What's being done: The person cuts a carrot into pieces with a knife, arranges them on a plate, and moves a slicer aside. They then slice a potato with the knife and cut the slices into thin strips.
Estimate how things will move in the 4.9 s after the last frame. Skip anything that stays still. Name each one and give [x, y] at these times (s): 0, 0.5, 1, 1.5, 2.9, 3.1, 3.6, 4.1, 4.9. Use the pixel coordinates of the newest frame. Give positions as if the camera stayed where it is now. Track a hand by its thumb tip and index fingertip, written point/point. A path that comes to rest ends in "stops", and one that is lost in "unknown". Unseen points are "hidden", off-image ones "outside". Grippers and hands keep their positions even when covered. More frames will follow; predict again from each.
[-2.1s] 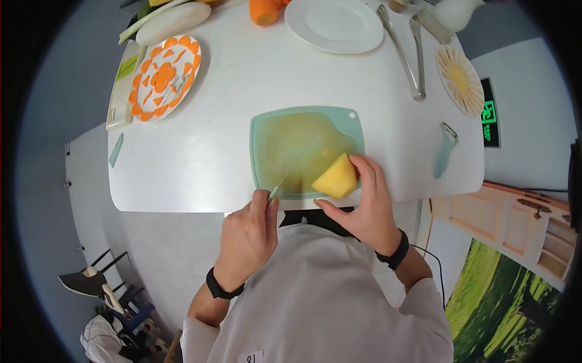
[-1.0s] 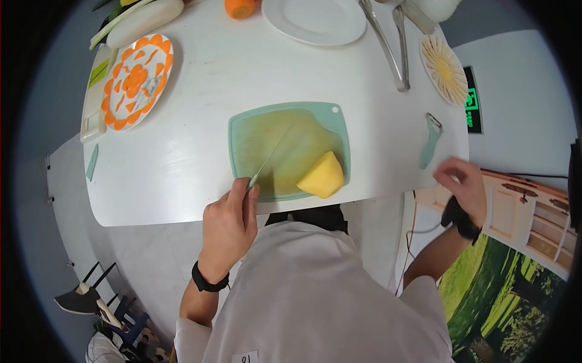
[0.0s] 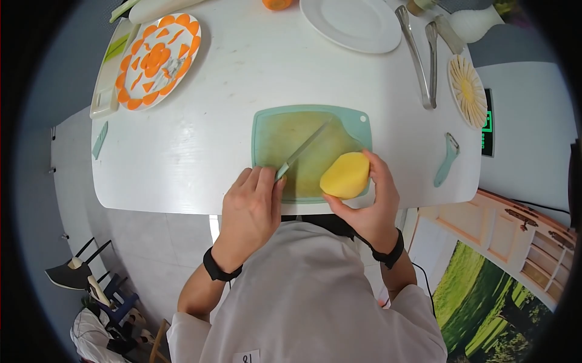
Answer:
knife with green handle: [299, 152] [303, 151] [338, 182] stops
left hand: [276, 180]/[271, 183] [279, 183]/[272, 184] [295, 219]/[291, 213] [291, 223]/[290, 208] [294, 226]/[283, 232] [295, 226]/[282, 233] [295, 223]/[279, 233] [283, 228]/[278, 244] [289, 229]/[280, 241]
right hand: [328, 193]/[360, 150] [330, 194]/[366, 154] [335, 198]/[357, 180] [337, 188]/[341, 181] [340, 187]/[344, 182] [340, 188]/[343, 183] [339, 187]/[342, 182] stops

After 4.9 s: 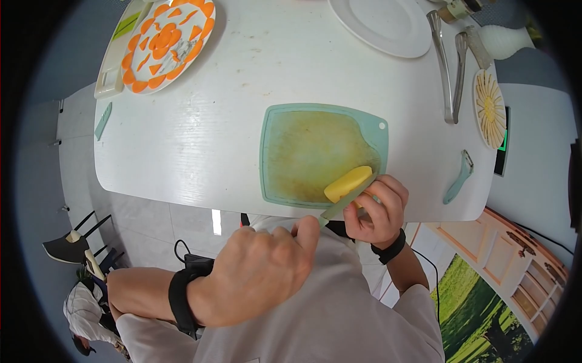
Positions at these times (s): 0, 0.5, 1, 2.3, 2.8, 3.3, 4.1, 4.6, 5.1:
left hand: [292, 239]/[282, 252] [291, 236]/[281, 247] [292, 238]/[282, 248] [293, 238]/[284, 247] [298, 236]/[286, 244] [296, 236]/[287, 244] [292, 237]/[284, 247] [292, 235]/[283, 237] [308, 236]/[303, 233]

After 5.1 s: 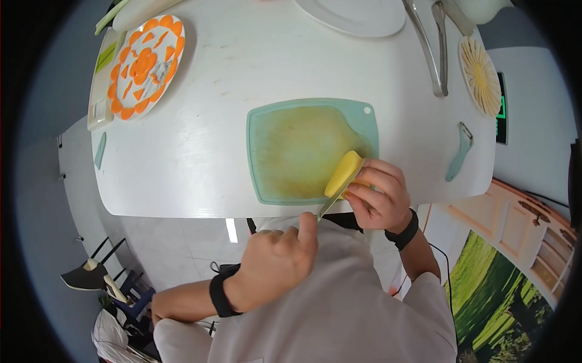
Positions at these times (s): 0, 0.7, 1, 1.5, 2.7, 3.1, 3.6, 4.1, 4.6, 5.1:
left hand: [305, 233]/[300, 230] [314, 230]/[306, 235] [314, 231]/[305, 238] [313, 231]/[303, 238] [318, 234]/[305, 236] [319, 231]/[306, 229] [315, 237]/[302, 236] [317, 236]/[304, 234] [317, 233]/[305, 229] [317, 228]/[306, 225]

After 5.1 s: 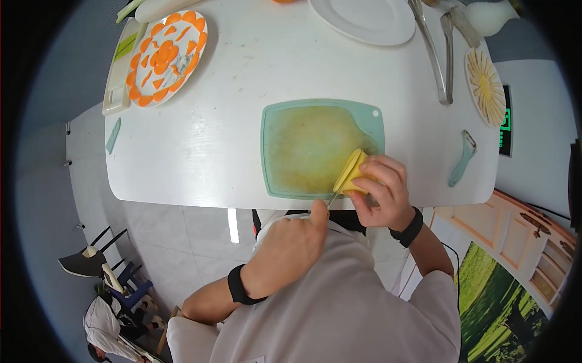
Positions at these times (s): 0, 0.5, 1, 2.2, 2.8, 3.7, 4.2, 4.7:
knife with green handle: [339, 188] [341, 182] [342, 176] [267, 159] [249, 162] [229, 123] [341, 186] [355, 177]
left hand: [323, 222]/[313, 218] [324, 218]/[314, 216] [325, 215]/[314, 212] [270, 196]/[266, 204] [257, 198]/[263, 192] [242, 157]/[254, 143] [319, 225]/[315, 213] [328, 216]/[323, 219]
right hand: [353, 187]/[354, 180] [353, 187]/[354, 180] [353, 187]/[354, 180] [345, 160]/[333, 137] [377, 166]/[374, 129] [342, 207]/[387, 161] [369, 192]/[371, 185] [357, 187]/[352, 180]

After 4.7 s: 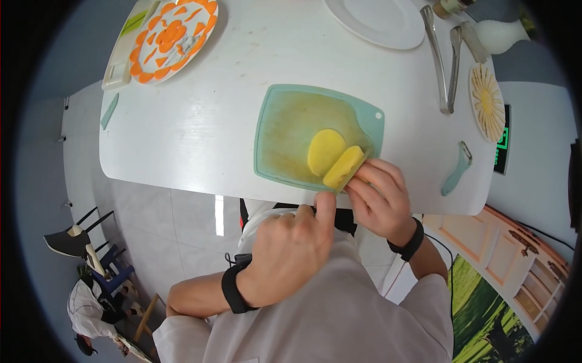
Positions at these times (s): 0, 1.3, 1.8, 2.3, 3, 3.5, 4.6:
left hand: [319, 211]/[313, 213] [309, 211]/[312, 213] [311, 214]/[309, 216] [310, 216]/[308, 218] [309, 218]/[313, 217] [310, 214]/[313, 212] [312, 208]/[314, 201]

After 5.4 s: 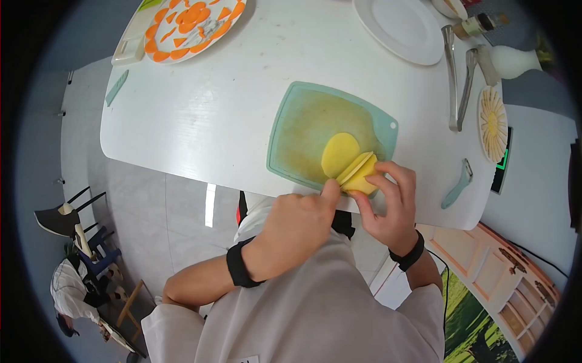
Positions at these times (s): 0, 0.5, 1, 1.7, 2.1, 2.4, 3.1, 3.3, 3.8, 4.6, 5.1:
knife with green handle: [353, 173] [348, 181] [347, 183] [344, 180] [345, 176] [345, 174] [352, 186] [357, 186] [357, 188] [366, 179] [367, 175]
left hand: [324, 203]/[319, 203] [322, 213]/[309, 215] [319, 217]/[309, 217] [319, 210]/[307, 209] [319, 208]/[310, 206] [317, 207]/[306, 207] [323, 225]/[313, 229] [325, 228]/[316, 229] [316, 232]/[314, 231] [335, 217]/[324, 219] [334, 216]/[323, 216]

